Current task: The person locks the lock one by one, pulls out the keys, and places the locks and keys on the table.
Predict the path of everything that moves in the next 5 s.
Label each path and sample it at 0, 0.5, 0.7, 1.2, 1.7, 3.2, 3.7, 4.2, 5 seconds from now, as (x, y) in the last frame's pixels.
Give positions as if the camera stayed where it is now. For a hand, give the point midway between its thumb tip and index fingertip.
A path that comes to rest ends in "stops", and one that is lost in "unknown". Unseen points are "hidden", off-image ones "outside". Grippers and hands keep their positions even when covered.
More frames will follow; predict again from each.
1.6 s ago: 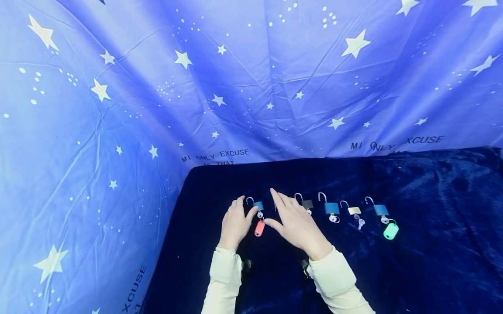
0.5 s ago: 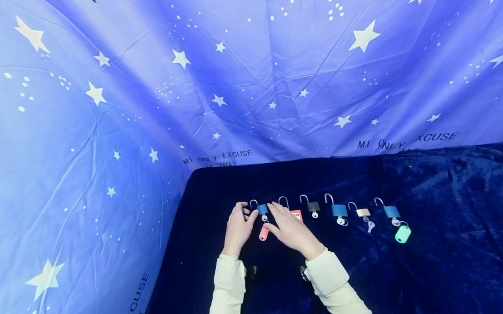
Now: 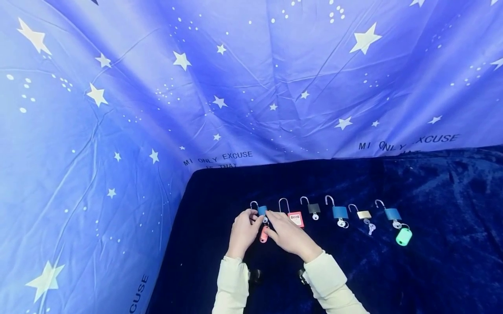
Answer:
small blue padlock: (262, 210) (262, 210) (263, 210) (262, 209) (261, 203) (272, 207) (269, 210) (268, 210) (262, 213)
key with red tag: (265, 230) (265, 230) (265, 230) (264, 228) (263, 218) (276, 222) (273, 225) (275, 225) (273, 231)
left hand: (266, 215) (267, 215) (267, 215) (268, 215) (267, 210) (262, 198) (264, 197) (264, 200) (260, 198)
right hand: (272, 220) (272, 223) (272, 225) (272, 226) (272, 212) (280, 205) (277, 210) (277, 209) (269, 213)

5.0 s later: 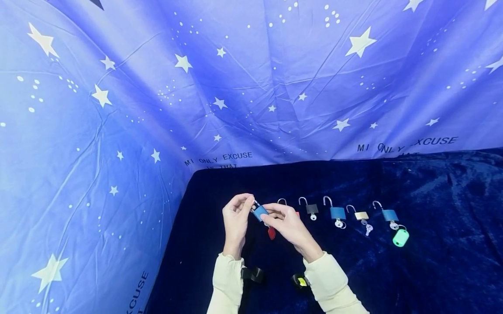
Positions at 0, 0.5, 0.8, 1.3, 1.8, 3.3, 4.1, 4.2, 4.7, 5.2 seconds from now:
small blue padlock: (260, 212) (262, 211) (263, 208) (266, 208) (269, 207) (261, 207) (265, 199) (265, 199) (263, 199) (256, 197)
key with red tag: (270, 229) (271, 229) (273, 225) (276, 224) (278, 223) (276, 223) (279, 219) (279, 220) (269, 208) (265, 208)
left hand: (258, 198) (259, 198) (262, 199) (264, 201) (268, 200) (262, 197) (268, 200) (269, 200) (267, 199) (260, 197)

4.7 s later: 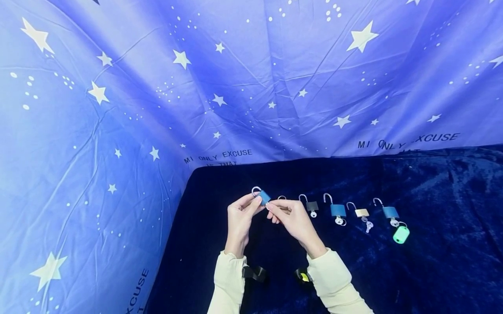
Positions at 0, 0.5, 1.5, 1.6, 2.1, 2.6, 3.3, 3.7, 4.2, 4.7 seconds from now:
small blue padlock: (263, 197) (256, 194) (254, 196) (254, 196) (255, 199) (256, 203) (259, 208) stops
key with red tag: (269, 206) (264, 206) (265, 211) (265, 211) (263, 217) (263, 222) (261, 226) (263, 229) stops
left hand: (267, 197) (260, 195) (257, 196) (258, 196) (260, 198) (261, 202) (263, 207) stops
right hand: (274, 207) (273, 207) (273, 215) (273, 216) (273, 221) (272, 224) (272, 232) (273, 232) stops

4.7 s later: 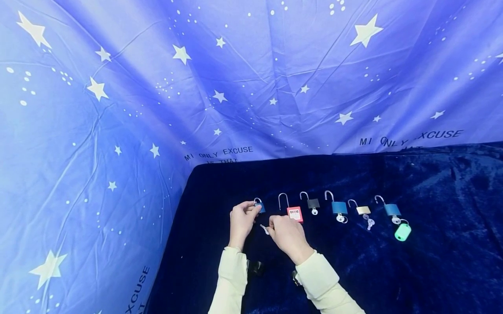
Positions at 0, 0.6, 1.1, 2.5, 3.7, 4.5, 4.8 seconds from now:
key with red tag: (266, 230) (282, 233) stops
left hand: (265, 205) (262, 204) (260, 201) (278, 203) (289, 209) (295, 212) (294, 211)
right hand: (277, 231) (282, 235) (288, 233) (306, 209) stops

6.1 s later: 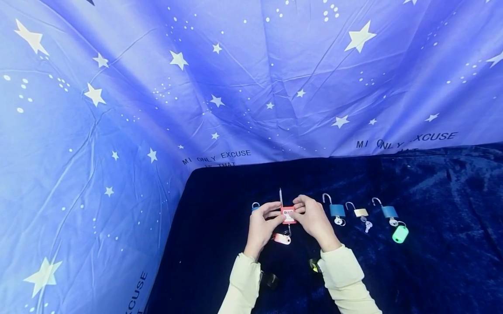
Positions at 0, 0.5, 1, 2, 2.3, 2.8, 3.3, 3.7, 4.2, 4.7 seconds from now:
red padlock with white label: (288, 215) (283, 209) (283, 206) (278, 211) stops
left hand: (290, 210) (283, 205) (281, 202) (271, 195) (272, 195) (273, 195) (272, 195) (273, 196) (275, 197) (276, 199)
right hand: (299, 208) (295, 204) (289, 205) (285, 211) (283, 212) (282, 213) (281, 212) (281, 212) stops

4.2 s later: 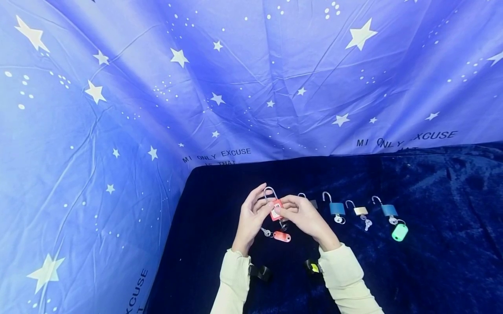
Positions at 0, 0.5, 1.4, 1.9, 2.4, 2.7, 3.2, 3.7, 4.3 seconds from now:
red padlock with white label: (276, 209) (277, 209) (271, 202) stops
dark-headed key on ring: (284, 224) (286, 224) (282, 214) stops
left hand: (275, 195) (277, 197) (267, 192) stops

